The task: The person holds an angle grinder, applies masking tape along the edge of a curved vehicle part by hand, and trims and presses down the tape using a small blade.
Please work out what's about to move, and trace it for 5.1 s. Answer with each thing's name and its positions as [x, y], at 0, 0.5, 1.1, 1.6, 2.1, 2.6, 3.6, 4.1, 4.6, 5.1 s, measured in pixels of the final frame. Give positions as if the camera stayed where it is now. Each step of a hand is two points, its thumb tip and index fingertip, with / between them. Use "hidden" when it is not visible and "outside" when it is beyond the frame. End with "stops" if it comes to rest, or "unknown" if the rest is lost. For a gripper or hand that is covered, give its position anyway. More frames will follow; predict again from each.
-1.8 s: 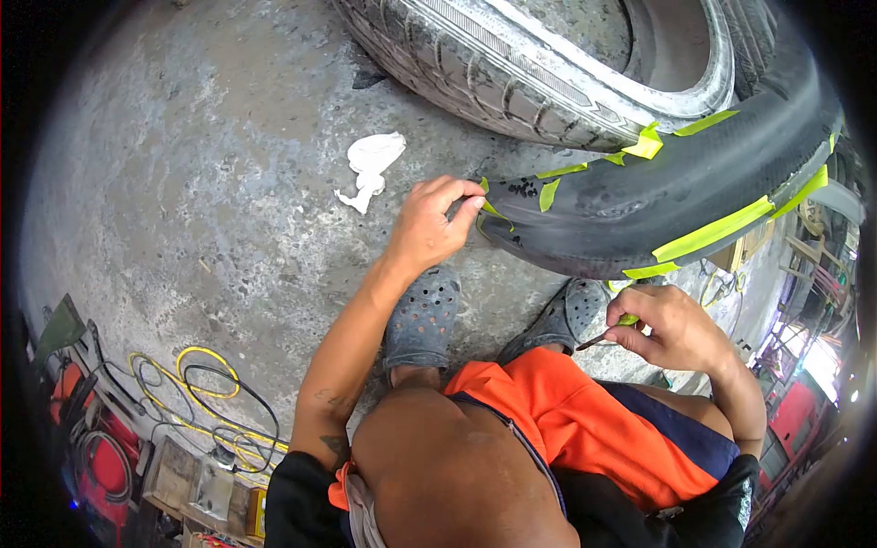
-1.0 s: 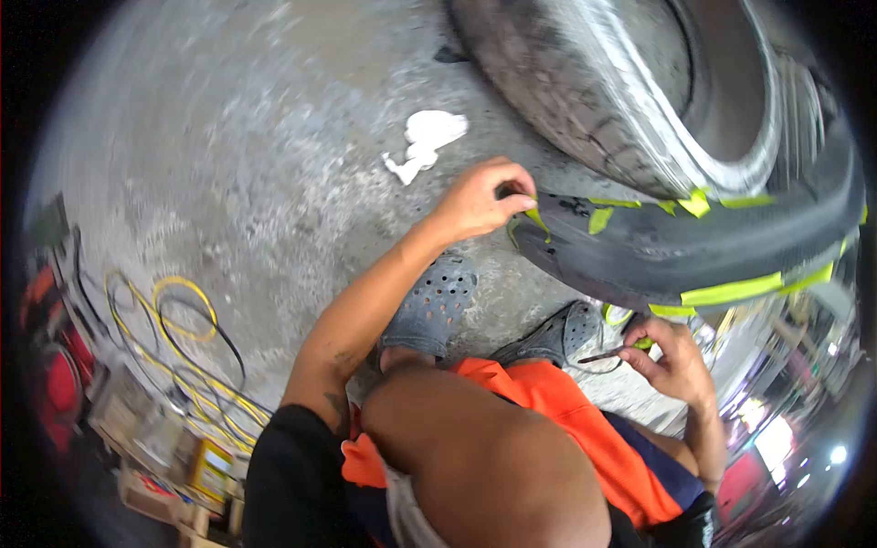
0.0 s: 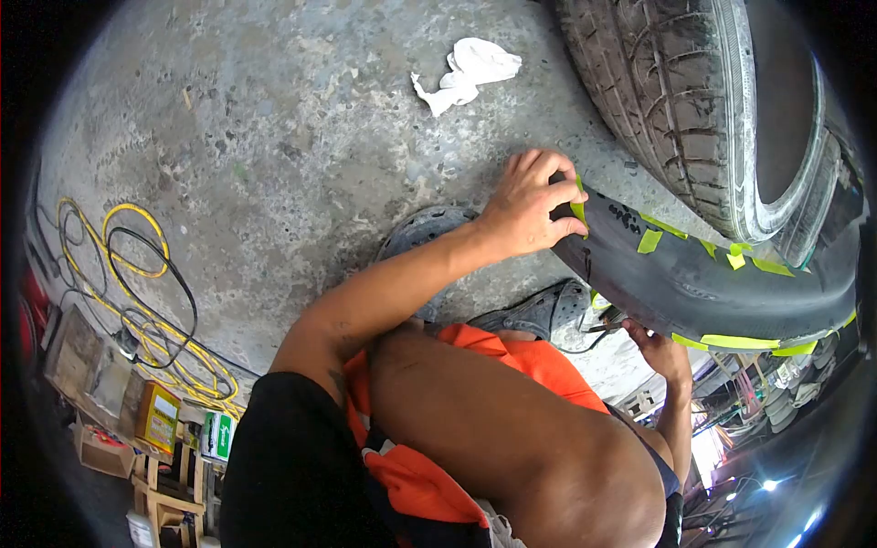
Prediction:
small metal blade with green-taped handle: [612, 325] hidden hidden hidden [617, 342] [639, 337] [651, 348] [624, 365] [641, 353] [644, 345]
left hand: [579, 230]/[579, 198] [577, 227]/[580, 205] [577, 224]/[583, 207] [569, 229]/[583, 207] [557, 241]/[589, 223] [494, 219]/[498, 217] [771, 316]/[781, 256] [771, 310]/[777, 266] [782, 120]/[761, 89] [771, 141]/[742, 100]
right hand: [629, 326]/[634, 310] [635, 320]/[639, 302] [634, 320]/[636, 302] [633, 321]/[637, 304] [613, 353]/[617, 338] [637, 351]/[640, 335] [652, 351]/[657, 342] [626, 369]/[630, 361] [645, 355]/[646, 348] [654, 351]/[652, 344]

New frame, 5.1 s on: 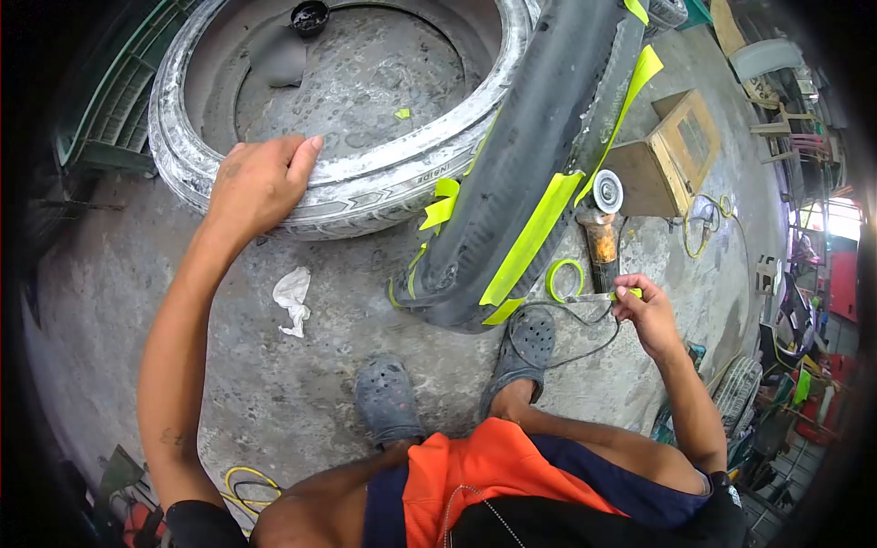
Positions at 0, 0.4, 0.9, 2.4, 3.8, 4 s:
small metal blade with green-taped handle: [606, 296] [611, 293] [639, 282] [550, 90] [695, 116] [722, 118]
left hand: [317, 143]/[296, 163] [318, 142]/[297, 164] [316, 141]/[298, 165] [308, 149]/[293, 162] [624, 220]/[640, 124] [618, 242]/[635, 130]
right hand: [619, 290]/[615, 284] [623, 291]/[623, 279] [633, 277]/[636, 274] [552, 85]/[551, 86] [737, 128]/[717, 120] [770, 131]/[744, 114]

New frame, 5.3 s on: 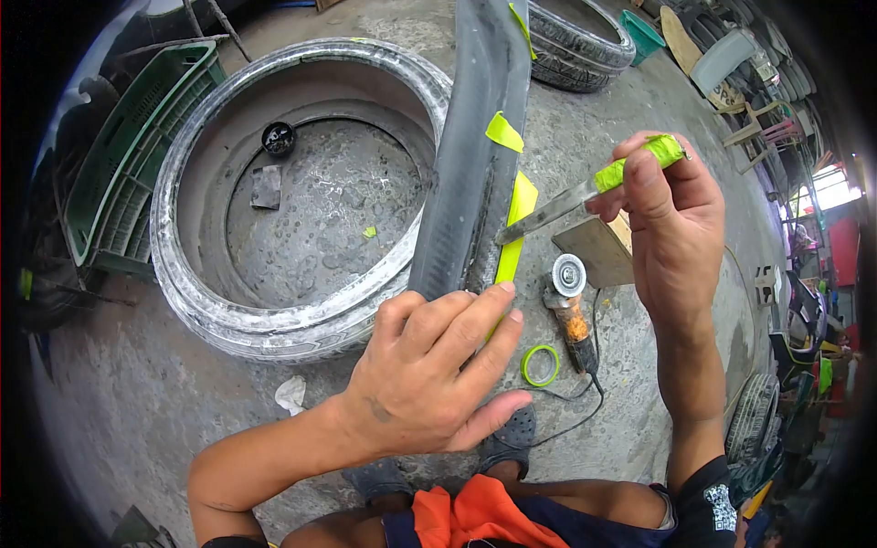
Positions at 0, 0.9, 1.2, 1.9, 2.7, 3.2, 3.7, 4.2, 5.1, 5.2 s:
small metal blade with green-taped handle: [589, 189] [588, 175] [588, 169] [564, 147] [555, 139] [556, 142] [542, 162] [535, 170] stops
left hand: [512, 398]/[510, 321] [514, 403]/[510, 328] [520, 411]/[517, 339] [515, 424]/[504, 353] stops
right hand: [635, 153]/[620, 155] [625, 142]/[616, 135] [628, 132]/[621, 128] [579, 80]/[576, 85] [562, 68]/[573, 84] [566, 79]/[570, 83] [543, 105]/[550, 108] [533, 115]/[541, 120] [540, 115]/[547, 116] [531, 122]/[539, 123]

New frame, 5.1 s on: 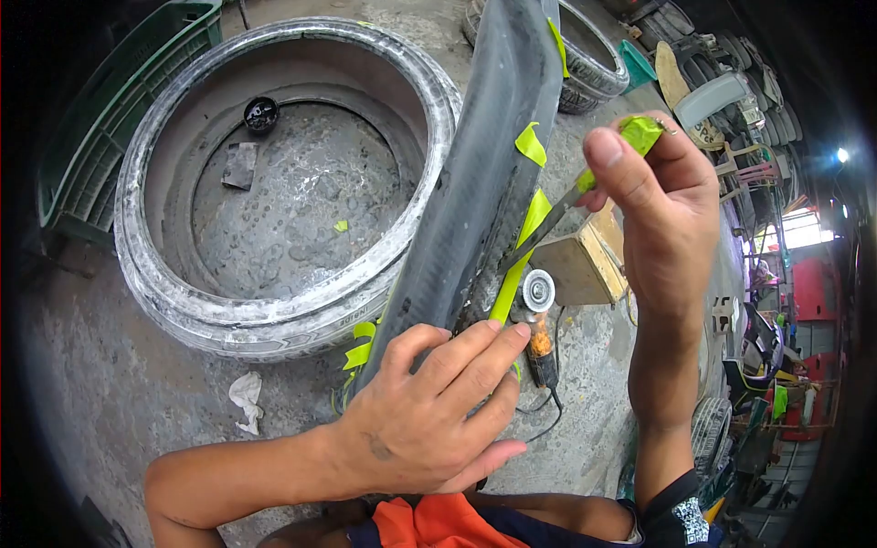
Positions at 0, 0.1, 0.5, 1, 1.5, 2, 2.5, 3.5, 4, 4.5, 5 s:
small metal blade with green-taped handle: [573, 196] [569, 196] [569, 194] [581, 181] [673, 175] [491, 190] [496, 198] [629, 235] [597, 219] [593, 219] [566, 225]
right hand: [592, 138]/[589, 139] [582, 143]/[581, 144] [581, 143]/[585, 147] [606, 121]/[601, 122] [719, 142]/[695, 134] [490, 183]/[495, 188] [503, 191]/[504, 196] [684, 203]/[663, 186] [617, 189]/[616, 172] [608, 185]/[611, 177] [579, 178]/[580, 177]

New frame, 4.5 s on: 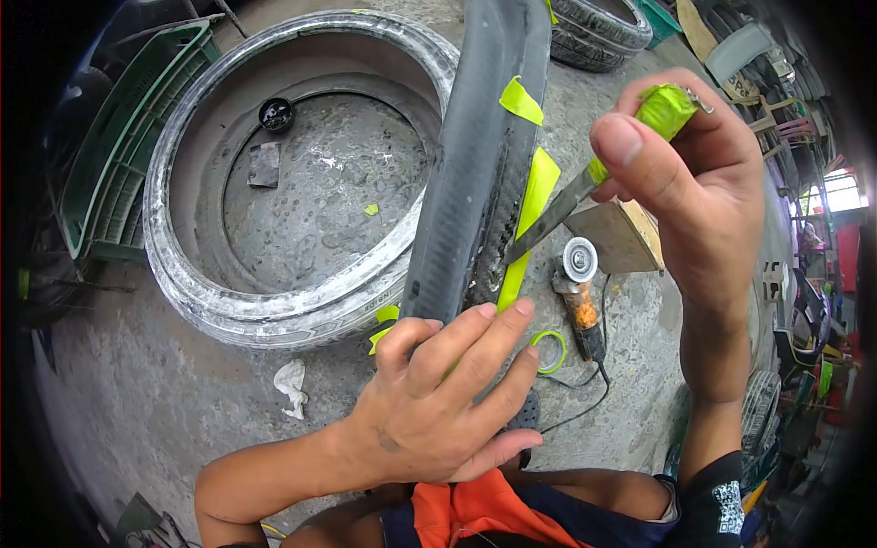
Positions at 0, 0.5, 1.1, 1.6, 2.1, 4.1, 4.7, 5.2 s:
small metal blade with green-taped handle: [588, 179] [561, 189] [567, 179] [568, 185] [569, 204] [541, 221] [573, 137] [550, 137]
right hand: [596, 134]/[608, 125] [563, 131]/[573, 130] [573, 128]/[580, 124] [569, 132]/[581, 129] [581, 150]/[590, 138] [552, 173]/[576, 152] [571, 75]/[579, 74] [526, 66]/[540, 70]

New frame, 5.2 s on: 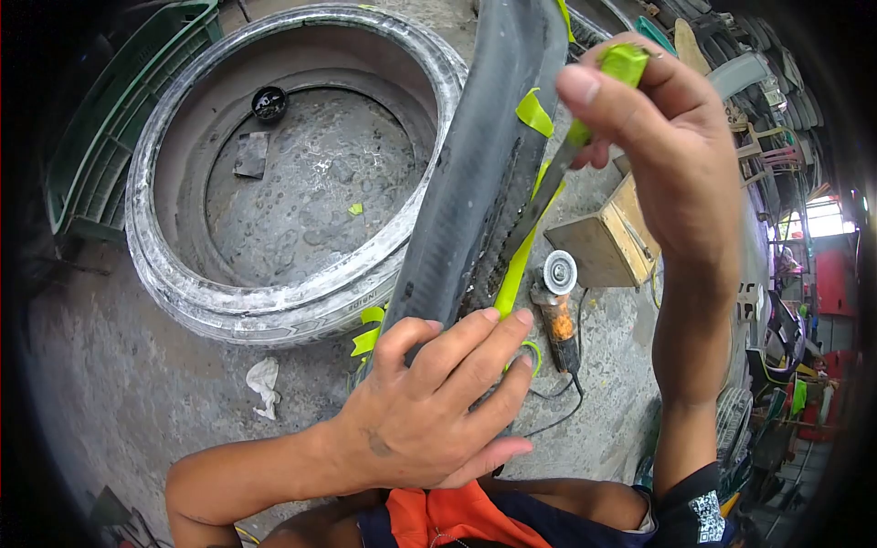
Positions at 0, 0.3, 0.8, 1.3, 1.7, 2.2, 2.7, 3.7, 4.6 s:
small metal blade with green-taped handle: [569, 151] [569, 137] [548, 139] [596, 132] [553, 171] [507, 182] [526, 194] [549, 210] [642, 166]
left hand: [517, 447]/[512, 374] [517, 448]/[510, 375] [516, 451]/[507, 380] [511, 450]/[502, 378] [497, 445]/[490, 347] [508, 433]/[490, 340] [539, 423]/[520, 331] [540, 422]/[527, 333] [545, 420]/[522, 343]
right hand: [558, 81]/[565, 86] [563, 70]/[566, 81] [521, 80]/[543, 106] [609, 62]/[607, 77] [560, 154]/[562, 167] [510, 177]/[510, 182] [536, 192]/[533, 194] [566, 210]/[562, 207] [698, 126]/[670, 125]

